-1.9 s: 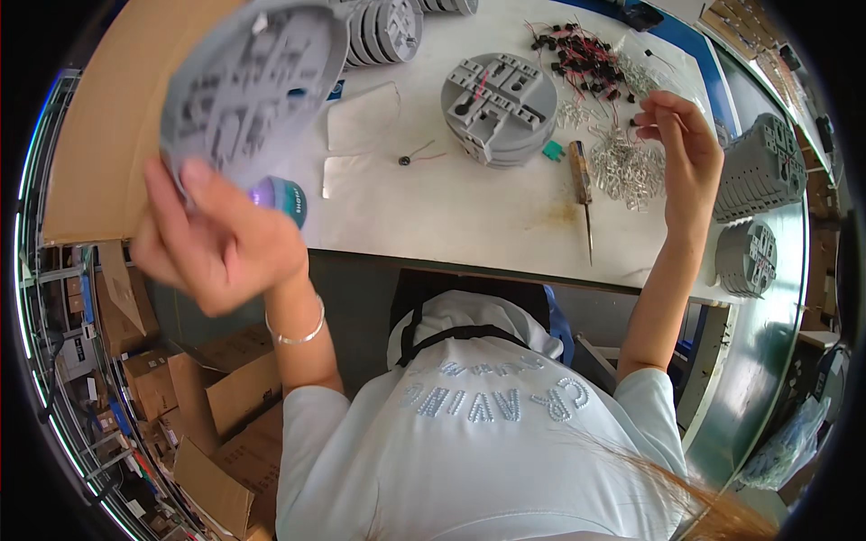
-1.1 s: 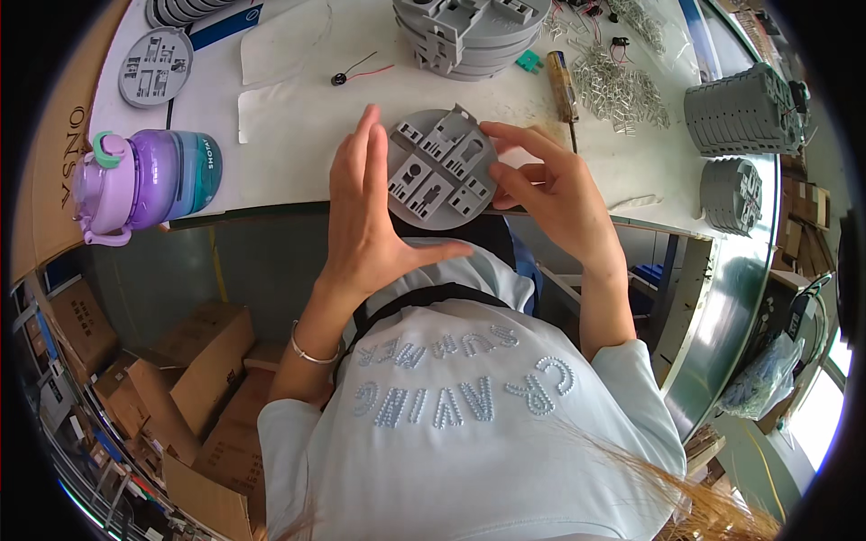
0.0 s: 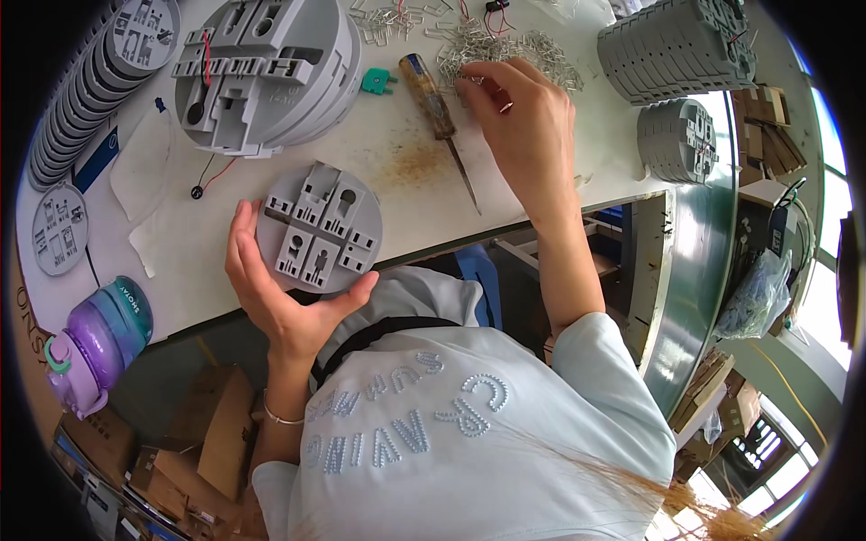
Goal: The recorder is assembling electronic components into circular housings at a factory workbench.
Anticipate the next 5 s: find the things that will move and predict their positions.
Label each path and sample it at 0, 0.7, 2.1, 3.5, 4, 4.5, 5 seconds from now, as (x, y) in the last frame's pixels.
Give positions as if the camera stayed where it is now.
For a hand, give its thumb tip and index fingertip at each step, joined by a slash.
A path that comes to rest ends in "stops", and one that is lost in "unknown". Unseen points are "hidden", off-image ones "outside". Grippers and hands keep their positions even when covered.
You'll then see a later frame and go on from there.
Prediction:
round gray plastic housing: (319, 229) (313, 230) (326, 232) (333, 226) (342, 229) (350, 225) (353, 213)
small metal clip: hidden (435, 87) (389, 210) (391, 197) (408, 205) (410, 162) (390, 173)
left hand: (373, 270)/(233, 221) (309, 275)/(248, 229) (336, 289)/(297, 171) (344, 291)/(294, 171) (332, 305)/(297, 194) (357, 276)/(311, 170) (382, 270)/(322, 151)
right hand: (467, 86)/(469, 77) (469, 71)/(448, 72) (399, 219)/(390, 203) (401, 197)/(396, 183) (420, 213)/(415, 198) (421, 179)/(419, 166) (403, 184)/(401, 168)

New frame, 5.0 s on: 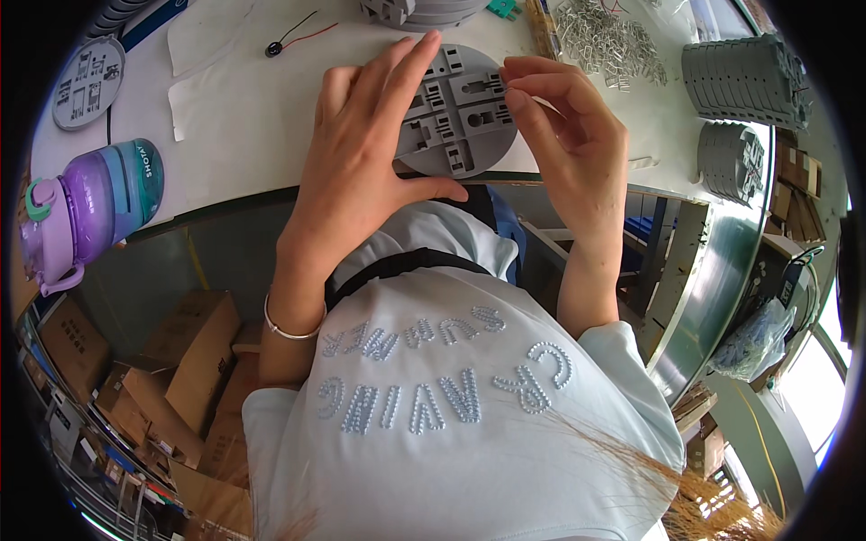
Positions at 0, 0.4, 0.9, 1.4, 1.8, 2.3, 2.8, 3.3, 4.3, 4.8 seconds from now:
small green plastic plug: (502, 7) (502, 7) (502, 7) (502, 7) (502, 7) (502, 7) (502, 7) (563, 18) (485, 163) (478, 148)
small metal clip: (502, 85) (484, 148) (482, 147) (483, 154) (482, 147) hidden hidden hidden hidden hidden
left hand: (450, 189)/(443, 40) (444, 176)/(441, 37) (452, 169)/(436, 33) (453, 173)/(434, 36) (449, 173)/(431, 38) (447, 169)/(442, 34) (441, 166)/(428, 41) (454, 169)/(438, 33) stops
right hand: (513, 99)/(513, 85) (494, 155)/(495, 143) (485, 161)/(491, 150) (496, 173)/(491, 147) (497, 157)/(490, 135) (499, 155)/(494, 132) (583, 25)/(578, 2) (560, 41)/(566, 7) (486, 156)/(473, 124) (496, 147)/(496, 144)

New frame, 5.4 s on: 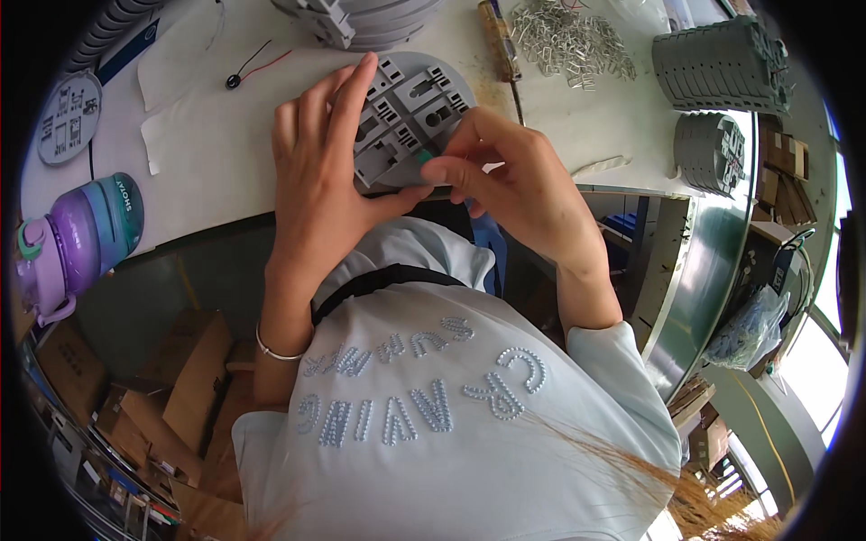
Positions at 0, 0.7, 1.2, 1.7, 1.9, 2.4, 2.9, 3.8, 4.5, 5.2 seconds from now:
round gray plastic housing: (409, 122) (420, 148) (442, 135) (444, 133) (445, 133) (451, 152) (435, 127) (416, 110) (399, 109) (401, 108)
small green plastic plug: (424, 158) (435, 181) (393, 70) hidden hidden hidden hidden hidden (411, 152) (412, 150)
screwdriver with worn yellow handle: (506, 60) (559, 59) (545, 80) (526, 66) (517, 62) (473, 69) (650, 160) (547, 76) (560, 218) (554, 215)
left hand: (409, 179)/(381, 55) (433, 234)/(361, 105) (354, 83)/(423, 151) (380, 98)/(382, 139) (387, 111)/(374, 116) (433, 116)/(426, 84) (393, 101)/(388, 64) (405, 99)/(373, 78) (385, 96)/(352, 84) unknown
right hand: (426, 178)/(451, 170) (546, 83)/(550, 73) (526, 113)/(494, 89) (502, 86)/(490, 90) (491, 78)/(485, 85) (446, 96)/(453, 55) (676, 135)/(643, 128) (495, 81)/(504, 84) (510, 221)/(560, 196) (490, 192)/(554, 182)

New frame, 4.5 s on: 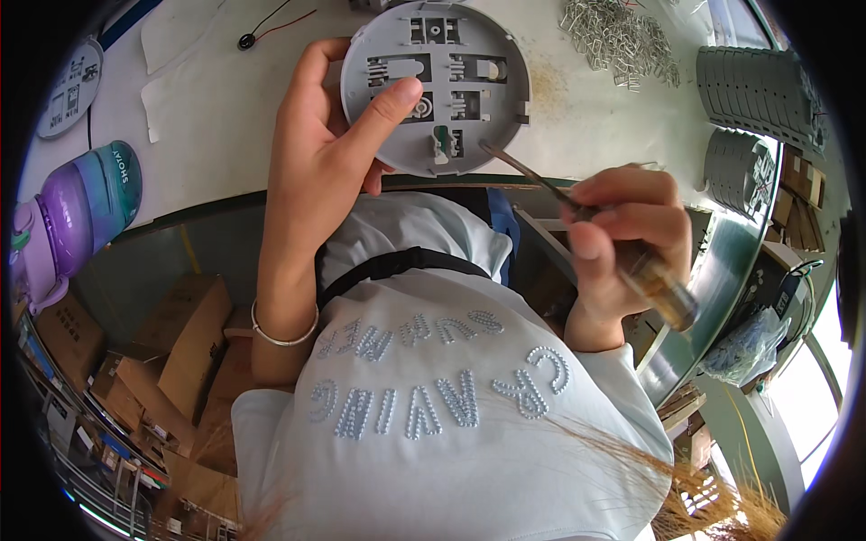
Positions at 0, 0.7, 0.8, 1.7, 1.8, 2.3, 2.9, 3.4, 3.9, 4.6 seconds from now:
screwdriver with worn yellow handle: (606, 237) (603, 232) (601, 232) (578, 269) (570, 264) (564, 261) (558, 267) (531, 285) (566, 287) (556, 268)
right hand: (551, 229)/(604, 208) (534, 196)/(604, 196) (529, 190)/(597, 195) (513, 249)/(615, 245) (505, 243)/(604, 242) (505, 234)/(592, 242) (505, 231)/(587, 251) (501, 235)/(544, 276) (528, 239)/(580, 274) (510, 230)/(568, 258)

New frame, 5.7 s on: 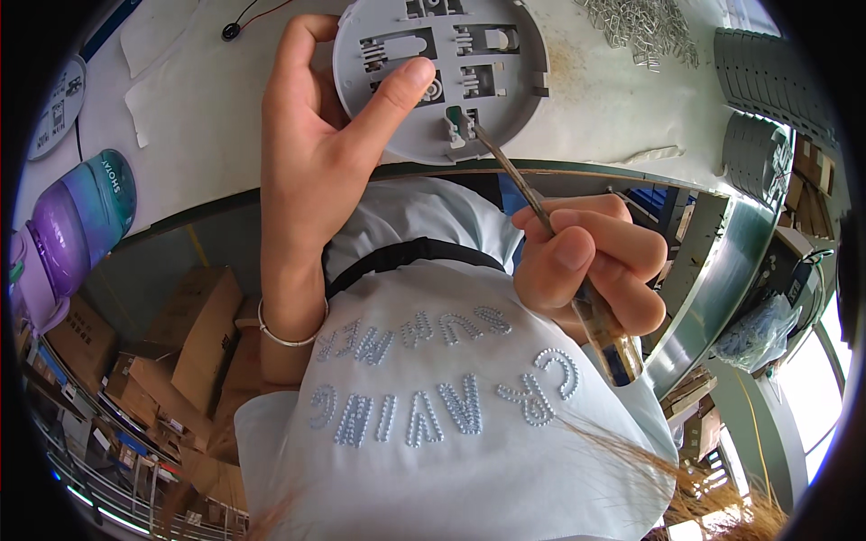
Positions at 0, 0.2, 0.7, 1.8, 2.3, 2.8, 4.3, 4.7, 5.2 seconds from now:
screwdriver with worn yellow handle: (571, 266) (580, 261) (587, 262) (602, 244) (590, 257) (593, 259) (621, 234) (593, 260) (613, 246)
right hand: (527, 222)/(586, 265) (525, 205)/(602, 252) (525, 191)/(594, 225) (532, 194)/(610, 229) (523, 201)/(602, 251) (520, 200)/(601, 243) (547, 190)/(615, 199) (523, 200)/(585, 221) (537, 188)/(600, 220)

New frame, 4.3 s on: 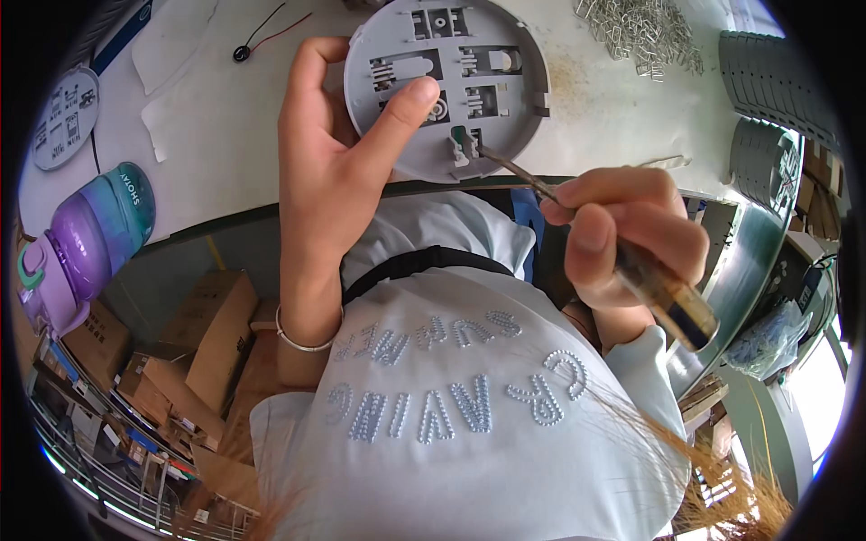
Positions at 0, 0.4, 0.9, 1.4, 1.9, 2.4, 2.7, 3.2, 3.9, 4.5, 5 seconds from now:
screwdriver with worn yellow handle: (617, 252) (591, 276) (610, 263) (641, 193) (646, 186) (654, 147) (651, 125) (642, 122) (642, 130) (638, 117) (631, 208)
left hand: (436, 80)/(383, 55) (431, 79)/(380, 58) (434, 87)/(382, 57) (432, 80)/(379, 55) (432, 76)/(379, 49) (437, 87)/(380, 51) (439, 83)/(379, 52) (424, 82)/(377, 47) (433, 56)/(395, 54) (441, 55)/(401, 54) (436, 57)/(403, 55)
right hand: (546, 209)/(612, 218) (525, 218)/(583, 239) (538, 207)/(598, 237) (555, 140)/(616, 159) (597, 130)/(637, 149) (586, 87)/(617, 121) (562, 87)/(610, 112) (537, 75)/(614, 111) (528, 81)/(611, 111) (507, 83)/(603, 105) (527, 148)/(584, 174)

